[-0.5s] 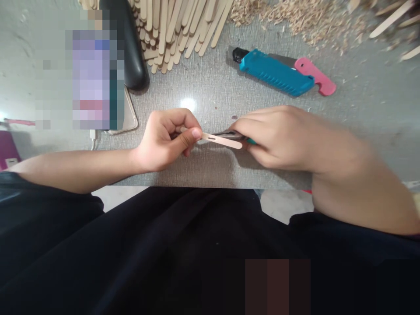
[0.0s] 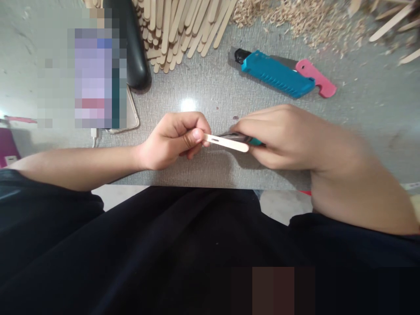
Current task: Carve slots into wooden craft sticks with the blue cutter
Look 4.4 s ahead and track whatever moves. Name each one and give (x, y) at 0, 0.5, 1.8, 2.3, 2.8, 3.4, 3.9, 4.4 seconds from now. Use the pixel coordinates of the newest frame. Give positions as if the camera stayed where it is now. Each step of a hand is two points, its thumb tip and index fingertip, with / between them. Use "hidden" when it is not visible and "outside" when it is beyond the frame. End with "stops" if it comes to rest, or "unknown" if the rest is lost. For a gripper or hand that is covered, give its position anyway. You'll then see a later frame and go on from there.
slotted wooden craft stick: (219, 141) (215, 126) (187, 84) (193, 84) (197, 94) (216, 130) (210, 145) (215, 105)
teal-handled pliers: (243, 138) (243, 134) (248, 104) (252, 100) (246, 110) (293, 122) (231, 143) (248, 105)
left hand: (223, 137)/(203, 149) (226, 142)/(206, 162) (197, 102)/(199, 131) (200, 97)/(203, 122) (205, 107)/(210, 118) (207, 134)/(214, 134) (192, 115)/(200, 113) (191, 115)/(193, 91)
right hand: (243, 143)/(243, 148) (235, 137)/(237, 142) (254, 109)/(240, 103) (253, 105)/(241, 103) (246, 111)/(228, 113) (245, 118)/(245, 118) (235, 140)/(233, 145) (233, 109)/(238, 116)

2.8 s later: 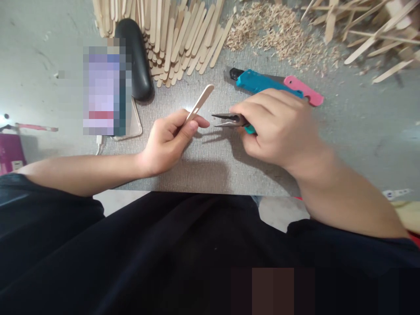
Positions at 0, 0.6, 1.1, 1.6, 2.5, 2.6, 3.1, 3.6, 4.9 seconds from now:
slotted wooden craft stick: (196, 107) (213, 138) (208, 152) (212, 116) (213, 135) (212, 135) (212, 129) (202, 113) (201, 104)
teal-handled pliers: (241, 121) (285, 133) (230, 151) (246, 117) (327, 87) (345, 74) (338, 88) (330, 88) (339, 92)
left hand: (203, 118)/(209, 128) (206, 142)/(212, 142) (192, 125)/(199, 123) (191, 124)/(193, 104) (197, 135)/(196, 143) (198, 135)/(197, 143) (199, 132)/(196, 140) (196, 122)/(189, 131) (193, 115)/(189, 121)
right hand: (241, 122)/(225, 123) (240, 129)/(240, 129) (232, 148)/(230, 152) (229, 119)/(234, 126) (289, 86)/(315, 85) (299, 82)/(333, 79) (304, 87)/(336, 82) (300, 83)/(316, 76) (253, 54)/(241, 60)

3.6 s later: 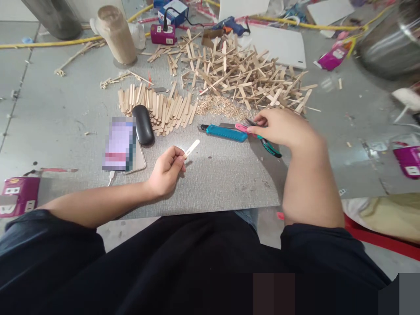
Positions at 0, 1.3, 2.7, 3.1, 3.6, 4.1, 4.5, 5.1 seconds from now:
plain wooden craft stick: hidden (207, 119) (223, 141) (202, 155) (192, 141) (205, 171) (191, 163) (205, 168)
left hand: (187, 156)/(182, 162) (184, 152)/(182, 157) (182, 159)/(187, 145) (194, 177)/(196, 176) (190, 162)/(190, 167) (196, 178)/(186, 183) (196, 189)/(182, 187) (200, 188)/(201, 171)
right hand: (247, 130)/(254, 127) (210, 122)/(205, 125) (233, 130)/(226, 134) (205, 144)/(211, 148) (205, 230)/(192, 209) (287, 148)/(277, 143) (215, 140)/(213, 127) (228, 128)/(225, 123)

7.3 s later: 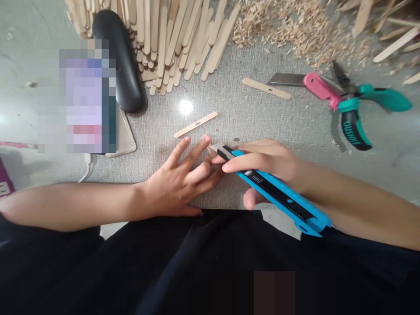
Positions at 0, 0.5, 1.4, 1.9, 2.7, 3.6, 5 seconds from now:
blue utility cutter: (274, 190) (282, 192) (297, 196) (295, 197) (297, 189) hidden (292, 207)
plain wooden craft stick: (214, 156) (216, 159) (216, 157) (214, 153) (215, 155) (212, 170) (221, 174)
left hand: (197, 211)/(223, 171) (200, 210)/(230, 174) (201, 208)/(230, 173) (197, 208)/(229, 172) (198, 208)/(230, 172) (199, 155)/(197, 162) (206, 169)/(204, 171)

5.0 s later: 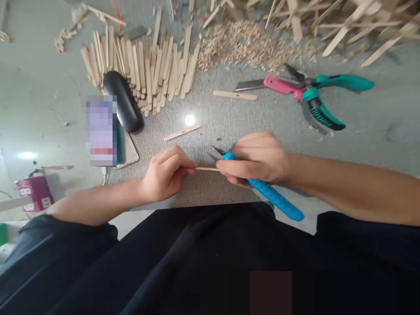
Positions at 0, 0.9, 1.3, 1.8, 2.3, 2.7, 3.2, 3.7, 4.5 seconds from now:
blue utility cutter: (262, 186) (241, 164) (241, 163) (246, 157) (249, 151) (259, 138) (248, 134) (236, 159) (246, 172)
plain wooden craft stick: hidden hidden hidden hidden hidden (191, 109) (215, 130) (213, 147) (174, 123)
black glasses case: (123, 101) (123, 101) hidden hidden hidden (114, 98) (124, 103) stops
left hand: (193, 166)/(193, 169) (139, 86)/(139, 99) (134, 88)/(133, 95) (119, 74)/(119, 86) (111, 68)/(119, 75) (170, 100)/(172, 107) (200, 119)/(200, 124) (197, 137)/(197, 142) (151, 121)/(154, 123)
right hand: (226, 166)/(219, 175) (205, 166)/(199, 149) (206, 166)/(197, 150) (209, 160)/(201, 142) (208, 153)/(202, 135) (219, 136)/(216, 115) (214, 135)/(212, 114) (210, 160)/(205, 142) (217, 160)/(213, 155)

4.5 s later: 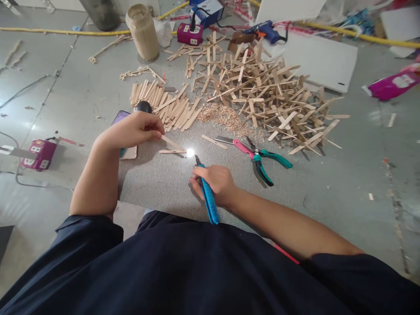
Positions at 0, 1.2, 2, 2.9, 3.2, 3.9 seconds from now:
slotted wooden craft stick: (173, 151) (192, 147) (199, 147) (202, 151) (203, 154) (207, 154)
blue utility cutter: (208, 193) (219, 157) (221, 164) (240, 157) (239, 158) (223, 162)
slotted wooden craft stick: (214, 142) (217, 139) (207, 146) (217, 151) (215, 150) (201, 153)
left hand: (158, 135)/(159, 137) (186, 148)/(186, 149) (191, 149)/(192, 151) (195, 152)/(200, 154) (195, 156)/(200, 156) (197, 158)/(203, 159)
right hand: (191, 178)/(190, 173) (216, 149)/(220, 144) (211, 152)/(221, 149) (217, 148)/(232, 144) (216, 148)/(232, 144) (207, 149)/(223, 147)

